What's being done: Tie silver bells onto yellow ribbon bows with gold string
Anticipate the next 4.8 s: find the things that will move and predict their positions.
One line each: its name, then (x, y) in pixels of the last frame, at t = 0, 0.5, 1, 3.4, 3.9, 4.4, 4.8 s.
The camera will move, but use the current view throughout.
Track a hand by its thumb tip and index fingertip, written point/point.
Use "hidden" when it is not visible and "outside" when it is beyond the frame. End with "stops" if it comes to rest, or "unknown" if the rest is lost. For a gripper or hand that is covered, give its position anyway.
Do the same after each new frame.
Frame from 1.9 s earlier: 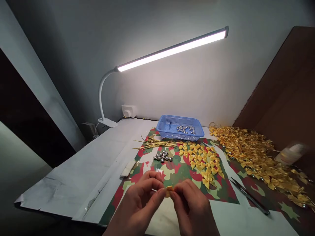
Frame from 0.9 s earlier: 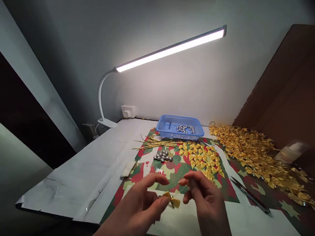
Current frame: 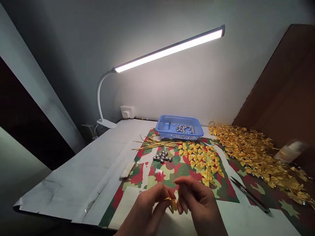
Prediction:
yellow ribbon bow with silver bell and gold loop: (171, 204) (160, 205) (168, 220) (167, 218) (168, 219) (166, 213) (172, 213)
black thread snips: (251, 195) (251, 195) (251, 195) hidden hidden hidden (229, 192)
needle with thin thread: (175, 184) (191, 178) (201, 174) hidden hidden hidden hidden
left hand: (170, 196)/(172, 210) (157, 194)/(158, 210) (168, 206)/(172, 217) (171, 219)/(178, 203) (174, 220)/(175, 204) (173, 213)/(173, 199) (179, 214)/(178, 199)
right hand: (181, 182)/(172, 185) (198, 183)/(190, 177) (207, 178)/(200, 174) unknown

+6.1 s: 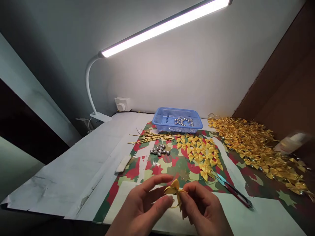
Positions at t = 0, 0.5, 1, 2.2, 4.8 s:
yellow ribbon bow with silver bell and gold loop: (176, 191) (175, 193) (182, 188) (184, 182) hidden
left hand: (174, 195)/(175, 180) (172, 193)/(174, 203) (170, 192)/(173, 193) (177, 189)/(173, 199) unknown
right hand: (180, 188)/(179, 203) (179, 191)/(176, 202) (185, 189)/(184, 198) (189, 185)/(188, 186) (254, 174)/(250, 178)

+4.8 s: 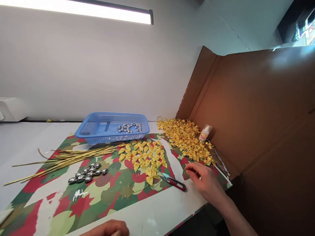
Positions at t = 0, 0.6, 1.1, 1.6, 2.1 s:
needle with thin thread: hidden hidden (158, 179) (148, 198) (143, 211)
right hand: (188, 169)/(186, 174) (149, 188)/(146, 194) (156, 176)/(159, 184) (144, 191)/(148, 202) (138, 202)/(144, 216)

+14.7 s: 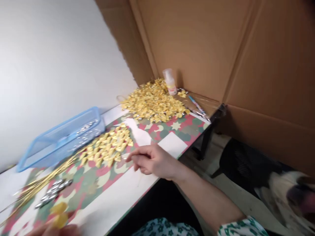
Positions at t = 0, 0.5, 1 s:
needle with thin thread: hidden (127, 170) (133, 167)
right hand: (130, 158)/(127, 163) (122, 167)/(128, 168) (132, 161)/(132, 164)

